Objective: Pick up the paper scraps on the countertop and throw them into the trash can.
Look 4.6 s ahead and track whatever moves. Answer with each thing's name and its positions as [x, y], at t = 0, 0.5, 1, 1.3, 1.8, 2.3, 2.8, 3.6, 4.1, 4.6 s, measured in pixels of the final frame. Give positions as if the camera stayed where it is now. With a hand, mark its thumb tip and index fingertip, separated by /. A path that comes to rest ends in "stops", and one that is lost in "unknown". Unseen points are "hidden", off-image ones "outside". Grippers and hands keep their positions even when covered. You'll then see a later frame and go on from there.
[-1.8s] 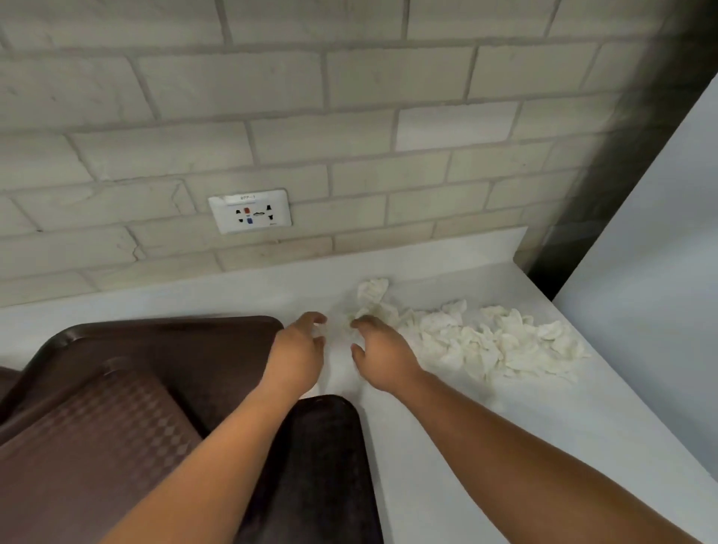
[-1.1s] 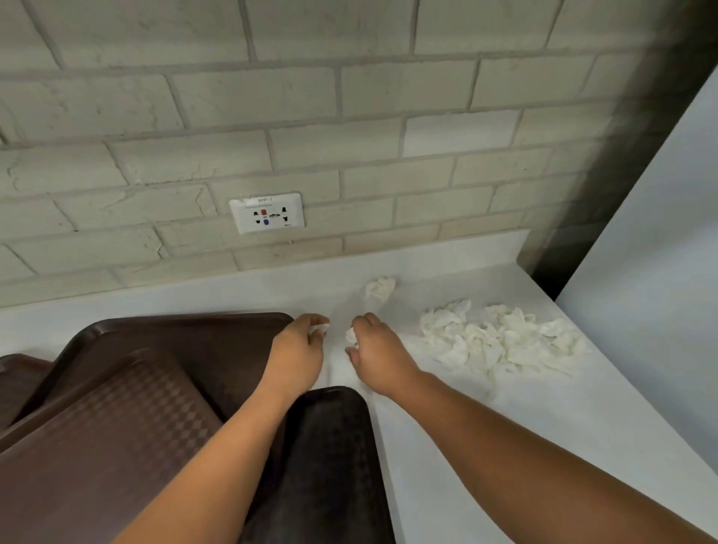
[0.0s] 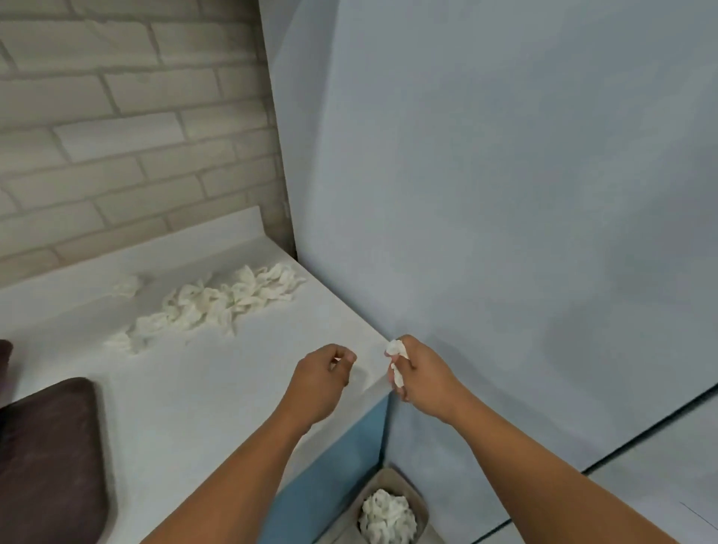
crumpled white paper scrap: [396, 354] [410, 440] [419, 496] [423, 522] [415, 518] hidden hidden hidden hidden hidden
left hand: [349, 351]/[356, 360] [392, 432]/[377, 471] [383, 506]/[380, 521] [375, 519]/[384, 509] [384, 508]/[386, 490] [374, 513]/[381, 498] [394, 490]/[400, 470] [264, 401]/[264, 373] [138, 339]/[123, 324] [102, 351]/[116, 344]
right hand: [396, 353]/[388, 357] [430, 432]/[431, 452] [426, 511]/[425, 522] [425, 525]/[420, 516] [412, 522]/[414, 514] [401, 524]/[406, 508] [415, 493]/[417, 467] [312, 393]/[309, 365] [191, 341]/[191, 323] [137, 316]/[135, 304]

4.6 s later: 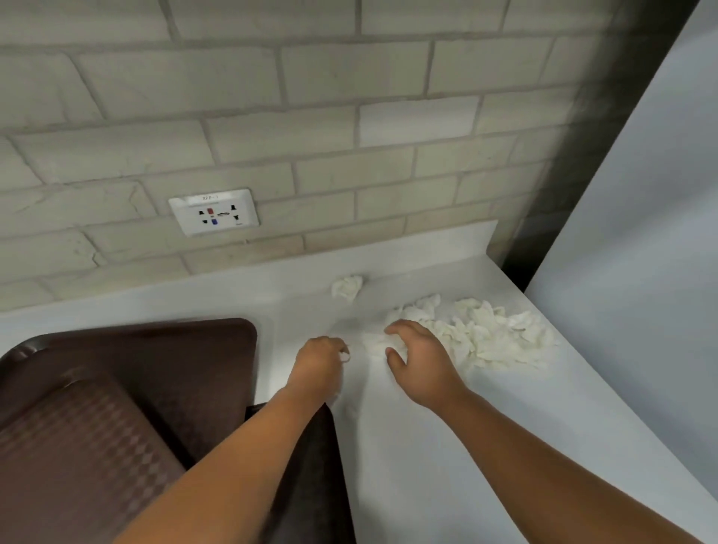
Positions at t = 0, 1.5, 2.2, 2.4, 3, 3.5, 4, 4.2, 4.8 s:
small crumpled white paper scrap: [343, 356] [409, 409] hidden hidden hidden hidden hidden hidden hidden
white paper wad: [347, 288] [503, 366] outside outside hidden hidden outside hidden hidden
left hand: [333, 366]/[344, 359] [415, 403]/[417, 411] outside outside outside outside outside outside outside
right hand: [390, 351]/[386, 332] [492, 361]/[495, 381] outside outside outside outside outside outside outside

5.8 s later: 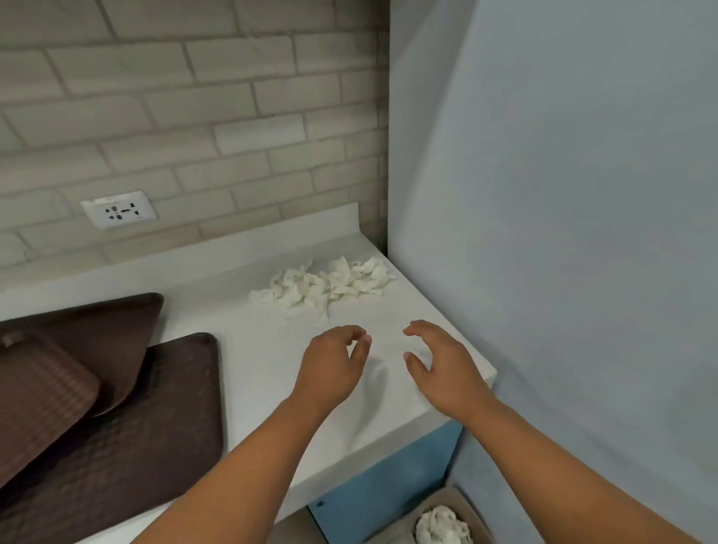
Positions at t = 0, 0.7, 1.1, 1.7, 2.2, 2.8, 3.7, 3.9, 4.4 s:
crumpled white paper scrap: [264, 296] [267, 288] [270, 283] [208, 282] [202, 298] [290, 281] hidden hidden hidden
crumpled white paper scrap: hidden hidden hidden [277, 273] [281, 251] [354, 252] hidden hidden outside
left hand: [366, 334]/[366, 331] [300, 297]/[293, 287] [261, 284]/[264, 269] [201, 270]/[198, 277] [194, 290]/[191, 289] [292, 244]/[292, 272] [460, 479]/[451, 512] [456, 499]/[447, 528] [445, 526]/[447, 522]
right hand: [405, 353]/[403, 329] [330, 296]/[328, 285] [315, 284]/[308, 277] [283, 276]/[281, 261] [290, 250]/[282, 246] [344, 255]/[344, 254] [510, 482]/[520, 519] [504, 507]/[509, 536] outside

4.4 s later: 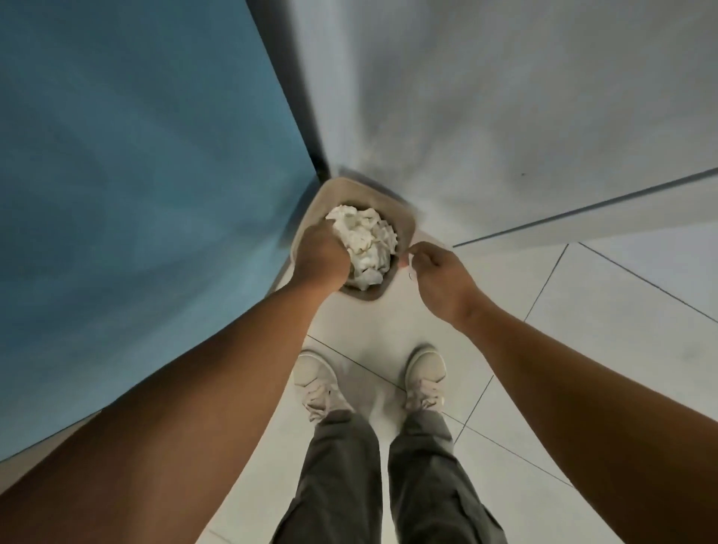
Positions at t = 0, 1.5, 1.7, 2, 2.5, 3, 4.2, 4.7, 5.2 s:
left hand: [333, 238]/[336, 228] [342, 251]/[339, 209] [340, 248]/[347, 149] unknown
right hand: [419, 258]/[401, 268] [417, 271]/[416, 230] [464, 237]/[446, 161] unknown

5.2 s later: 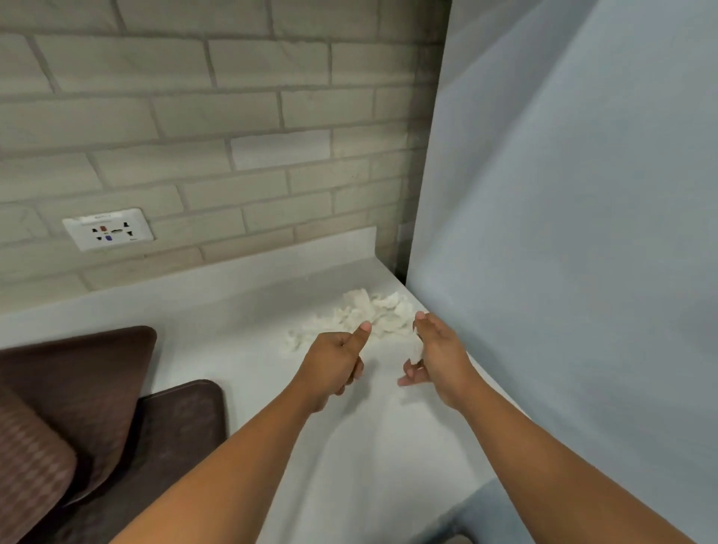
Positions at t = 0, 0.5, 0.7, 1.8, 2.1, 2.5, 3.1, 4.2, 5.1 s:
torn white paper scrap: [430, 401] outside outside outside outside hidden hidden hidden hidden
left hand: [369, 321]/[346, 358] [552, 460]/[536, 517] [590, 525]/outside outside outside outside outside [416, 431]/[414, 405] [289, 355]/[301, 344]
right hand: [416, 314]/[408, 334] [615, 474]/[622, 524] [636, 531]/outside outside outside outside outside [469, 449]/[460, 423] [328, 361]/[346, 330]

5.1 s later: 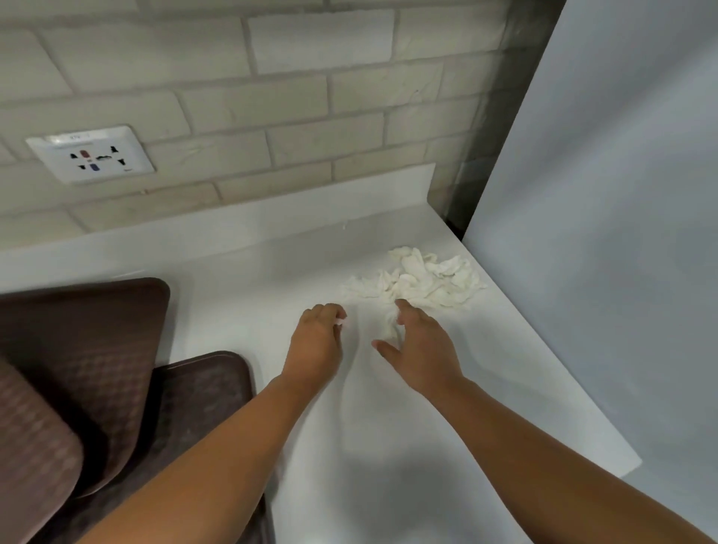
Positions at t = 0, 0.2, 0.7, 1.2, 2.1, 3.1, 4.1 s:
small crumpled white paper scrap: [339, 321] [329, 332] hidden hidden hidden hidden hidden
narrow white paper scrap: [393, 325] [389, 339] [419, 324] [568, 422] hidden hidden hidden
left hand: [329, 328]/[342, 315] [320, 334]/[334, 324] [321, 332]/[331, 344] [505, 383]/[470, 435] outside outside/[471, 528] outside/[495, 540]
right hand: [376, 342]/[398, 303] [387, 345]/[389, 344] [418, 336]/[408, 317] [567, 420]/[545, 423] outside outside outside

